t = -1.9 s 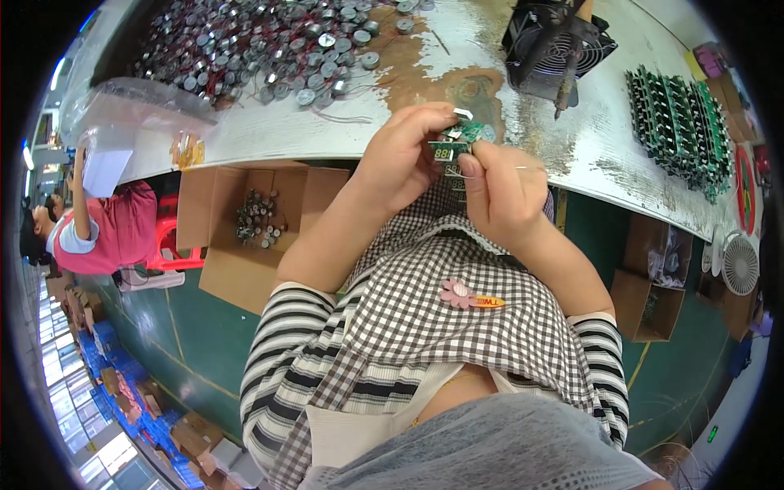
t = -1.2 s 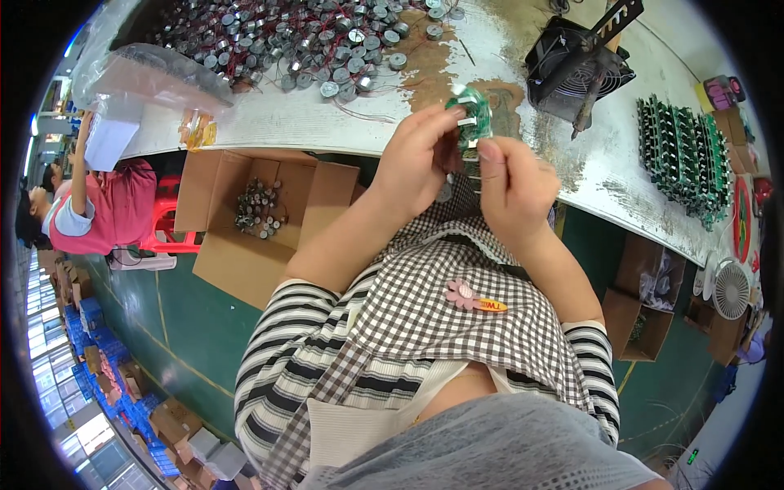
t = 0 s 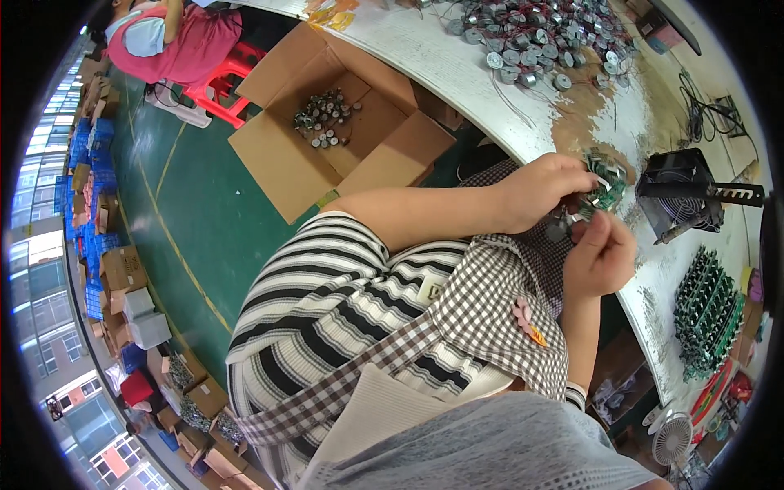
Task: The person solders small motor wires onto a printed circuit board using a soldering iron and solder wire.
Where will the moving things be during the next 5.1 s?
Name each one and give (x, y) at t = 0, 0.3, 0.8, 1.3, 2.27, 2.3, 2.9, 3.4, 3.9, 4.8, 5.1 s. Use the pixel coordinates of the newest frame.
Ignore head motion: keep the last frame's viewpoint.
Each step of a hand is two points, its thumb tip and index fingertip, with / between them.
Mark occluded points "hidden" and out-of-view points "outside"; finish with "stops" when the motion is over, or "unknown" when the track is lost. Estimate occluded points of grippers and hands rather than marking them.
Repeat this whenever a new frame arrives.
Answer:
green circuit board with attached motors: (599, 187) (501, 131) hidden hidden hidden hidden hidden hidden hidden hidden hidden
green circuit board strip: hidden hidden hidden (728, 357) (630, 241) (630, 242) (655, 260) (666, 256) (668, 256) (676, 255) (666, 256)
thin solder wire: hidden hidden hidden hidden hidden hidden (630, 273) (633, 268) (632, 265) (638, 258) (631, 261)
left hand: (592, 175)/(593, 196) (495, 167)/(495, 175) (330, 56)/(324, 56) (583, 199)/(600, 187) (608, 279)/(608, 267) (608, 272)/(606, 261) (614, 70)/(613, 71) (625, 224)/(622, 227) (633, 242)/(628, 238) stops
right hand: (607, 211)/(604, 213) (571, 221)/(587, 212) (705, 330)/(713, 337) (710, 363)/(707, 369) (598, 277)/(605, 271) (602, 277)/(607, 271) (630, 282)/(630, 284) (629, 270)/(636, 273) (630, 270)/(637, 273) (633, 264)/(641, 269) (628, 266)/(635, 271)

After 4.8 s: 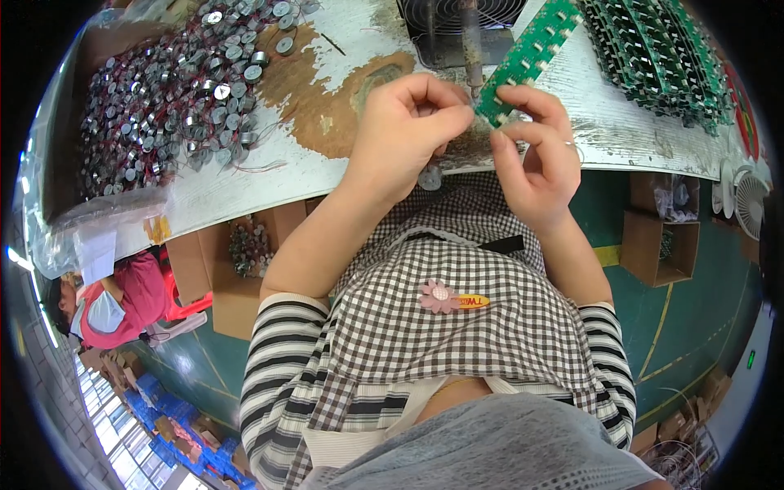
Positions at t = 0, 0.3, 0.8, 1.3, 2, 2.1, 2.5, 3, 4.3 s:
green circuit board strip: (528, 60) (522, 75) (523, 55) (524, 94) (515, 98) (512, 99) (511, 98) (509, 97) (504, 85)
small round motor with wires: (430, 178) (431, 179) (427, 173) (406, 136) (374, 85) stops
small round motor with wires: hidden hidden hidden hidden (298, 66) (335, 114) (333, 131) (299, 73) hidden
left hand: (470, 113)/(463, 108) (466, 119)/(458, 116) (468, 104)/(460, 102) (475, 138)/(469, 126) (262, 54)/(258, 49) (276, 80)/(274, 76) (308, 127)/(321, 93) (278, 76)/(243, 51) (448, 107)/(445, 109)
right hand: (493, 135)/(505, 130) (493, 142)/(504, 138) (493, 126)/(505, 121) (527, 126)/(529, 126) (514, 125)/(517, 126) (511, 125)/(514, 126) unknown

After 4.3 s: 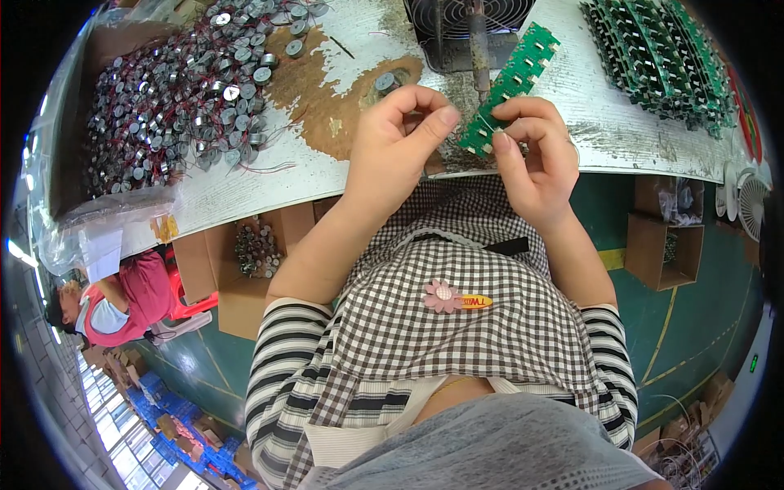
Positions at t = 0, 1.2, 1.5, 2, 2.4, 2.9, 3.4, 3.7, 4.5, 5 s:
green circuit board strip: (510, 89) (516, 84) (516, 79) (513, 87) (510, 87) (509, 83) (514, 110) (502, 107) (500, 103) (504, 101)
left hand: (455, 111)/(451, 113) (465, 102)/(462, 116) (465, 101)/(458, 112) (468, 109)/(461, 117) (468, 113)/(465, 117) (467, 110)/(460, 111) (449, 106)/(442, 96) outside (431, 121)/(434, 120) (462, 121)/(454, 120)
right hand: (496, 134)/(508, 133) (500, 132)/(511, 131) (498, 130)/(510, 128) (497, 129)/(507, 129) (497, 130)/(509, 129) (494, 128)/(504, 127) (526, 128)/(529, 129) (516, 117)/(516, 120) (499, 129)/(508, 128) (502, 132)/(512, 132)

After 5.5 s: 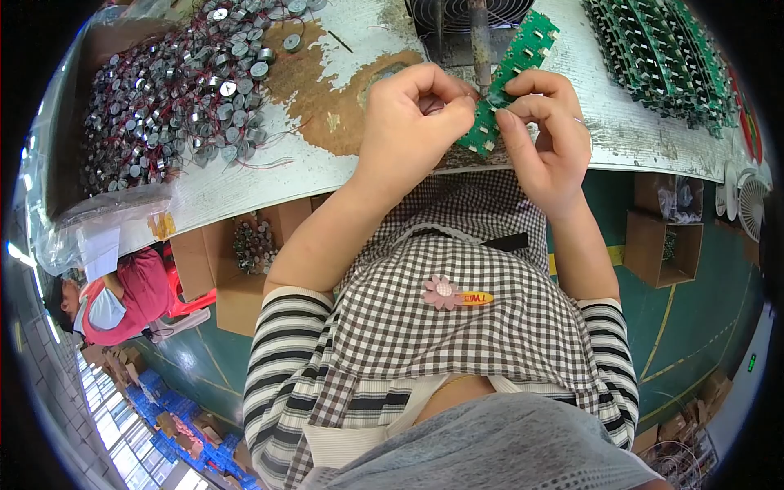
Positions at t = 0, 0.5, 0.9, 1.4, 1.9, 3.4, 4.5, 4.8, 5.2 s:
green circuit board strip: (508, 82) (507, 97) (499, 100) (502, 96) (507, 120) (490, 119) (495, 104) (490, 117) (493, 108)
thin solder wire: (492, 107) (497, 118) (488, 119) (491, 113) hidden (492, 122) (492, 107) (491, 127) (491, 107)
left hand: (469, 107)/(467, 107) (462, 115)/(456, 116) (472, 114)/(466, 110) (476, 111)/(470, 107) (405, 54)/(394, 32) (459, 122)/(454, 122) (470, 101)/(469, 104) (467, 117)/(466, 116) (473, 107)/(468, 109)
right hand: (503, 113)/(514, 112) (503, 125)/(513, 125) (496, 127)/(505, 125) (497, 120)/(508, 119) (535, 115)/(536, 118) (498, 131)/(506, 129) (502, 112)/(509, 110) (497, 132)/(506, 129) (497, 114)/(506, 111)

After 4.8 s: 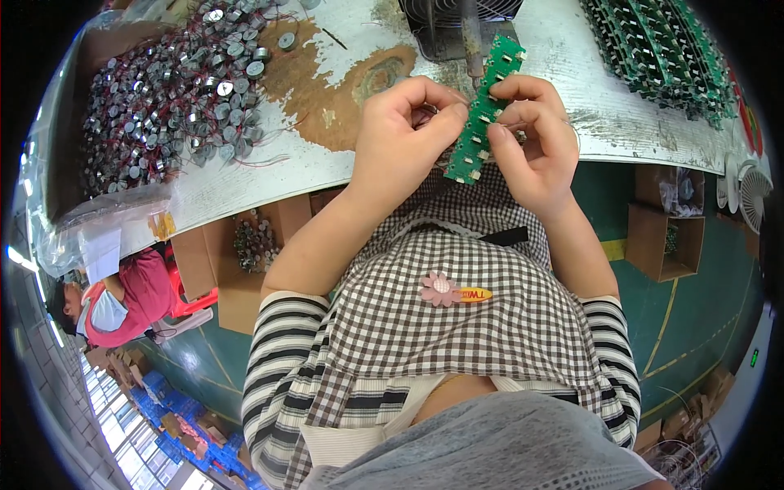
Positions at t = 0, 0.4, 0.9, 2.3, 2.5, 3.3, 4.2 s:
small round motor with wires: hidden hidden hidden (252, 65) (371, 141) hidden hidden
thin solder wire: (486, 119) (486, 98) hidden hidden hidden (492, 109) (485, 102)
left hand: (462, 109)/(461, 109) (468, 99)/(463, 101) (470, 117)/(467, 118) (187, 41)/(186, 27) (326, 81)/(337, 84) (454, 105)/(444, 102) (470, 103)/(462, 104)
right hand: (492, 123)/(501, 121) (493, 105)/(501, 102) (510, 108)/(516, 106) (509, 100)/(513, 101) (507, 105)/(514, 106) (500, 119)/(508, 117) (494, 113)/(504, 109)

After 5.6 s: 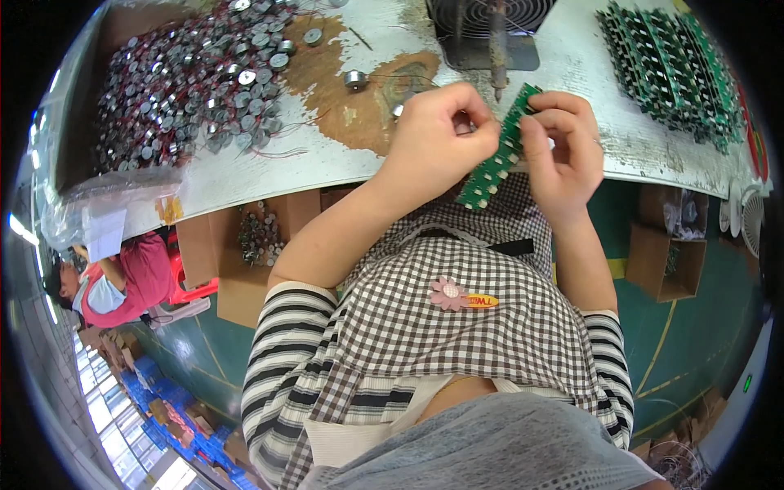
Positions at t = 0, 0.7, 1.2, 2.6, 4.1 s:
small round motor with wires: (312, 37) (312, 37) (312, 37) (312, 37) (330, 126)
left hand: (491, 125)/(483, 119) (350, 66)/(351, 68) (460, 120)/(462, 120) (485, 111)/(479, 113) (334, 77)/(334, 81)
right hand: (524, 119)/(534, 116) (534, 117)/(539, 119) (513, 128)/(520, 127) (515, 125)/(522, 121) (525, 120)/(532, 119)

